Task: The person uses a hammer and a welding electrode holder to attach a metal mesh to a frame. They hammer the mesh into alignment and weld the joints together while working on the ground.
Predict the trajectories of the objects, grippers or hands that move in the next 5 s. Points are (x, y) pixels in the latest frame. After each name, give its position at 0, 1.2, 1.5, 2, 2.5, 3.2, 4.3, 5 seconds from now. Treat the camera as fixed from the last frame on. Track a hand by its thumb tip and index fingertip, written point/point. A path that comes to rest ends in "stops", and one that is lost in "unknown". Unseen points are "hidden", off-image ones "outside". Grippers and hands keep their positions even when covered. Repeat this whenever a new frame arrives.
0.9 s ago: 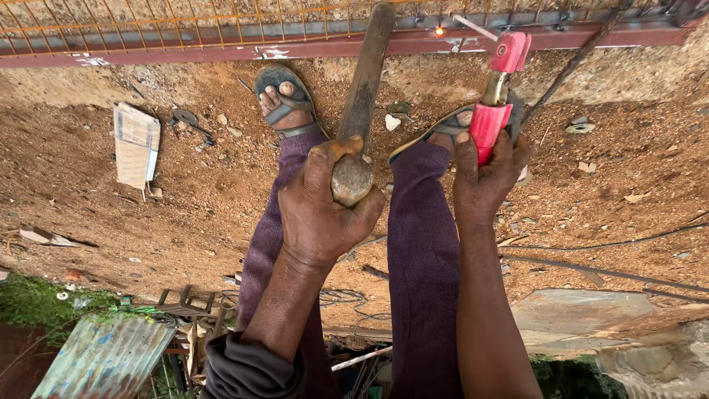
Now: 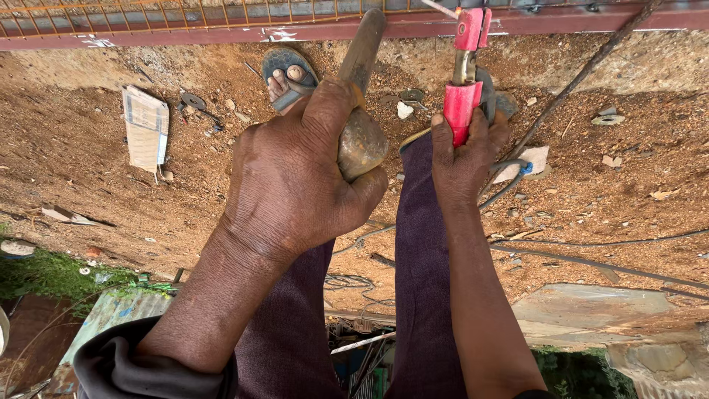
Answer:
metal-handled hammer: (354, 94) (375, 65) (374, 67) (373, 70) (359, 125) (225, 43) (263, 70) (280, 76)
red welding electrode holder: (463, 83) (468, 68) (469, 69) (468, 67) (483, 59) (473, 61) (492, 144) (491, 133)
left hand: (380, 168)/(351, 90) (400, 147)/(371, 68) (399, 145)/(371, 68) (405, 150)/(372, 73) (397, 211)/(378, 167) (257, 106)/(210, 59) (274, 112)/(248, 46) (278, 112)/(261, 54)
right hand: (438, 118)/(472, 106) (439, 113)/(465, 100) (440, 112)/(462, 100) (439, 112)/(461, 101) (464, 112)/(478, 100) (454, 105)/(477, 96) (495, 146)/(473, 138) (467, 139)/(480, 128)

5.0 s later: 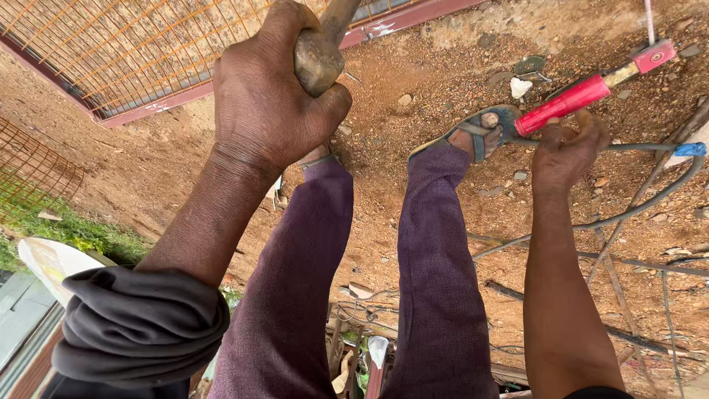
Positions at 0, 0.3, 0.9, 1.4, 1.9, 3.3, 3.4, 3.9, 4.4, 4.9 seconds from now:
metal-handled hammer: (330, 31) (325, 69) (351, 202) (379, 103) (361, 106) (361, 106) (382, 105) (220, 157) (166, 154) (162, 123)
red welding electrode holder: (593, 90) (593, 90) (593, 90) (593, 90) (593, 90) (593, 90) (593, 90) (593, 90) (593, 90) (682, 112)
left hand: (334, 80)/(315, 19) (366, 111)/(325, 53) (332, 211)/(316, 192) (368, 228)/(359, 201) (383, 236)/(379, 205) (365, 216)/(364, 198) (354, 217)/(350, 197) (286, 203)/(250, 176) (140, 181)/(114, 172) (145, 141)/(127, 137)
right hand: (564, 127)/(579, 112) (468, 110)/(496, 95) (393, 215)/(385, 191) (414, 113)/(414, 80) outside (470, 93)/(478, 93) (460, 62)/(472, 66) (307, 153)/(319, 155) (545, 118)/(567, 98) (685, 86)/(692, 98)

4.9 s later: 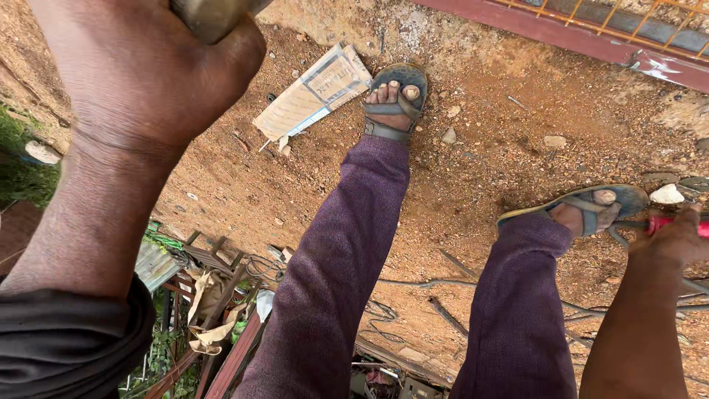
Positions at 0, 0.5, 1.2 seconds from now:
metal-handled hammer: (222, 11) outside outside
red welding electrode holder: (689, 227) outside (476, 153)
left hand: (211, 42)/(186, 23) outside (199, 45)/outside
right hand: (701, 207)/(694, 216) (673, 239)/(698, 241) (499, 182)/(526, 155)

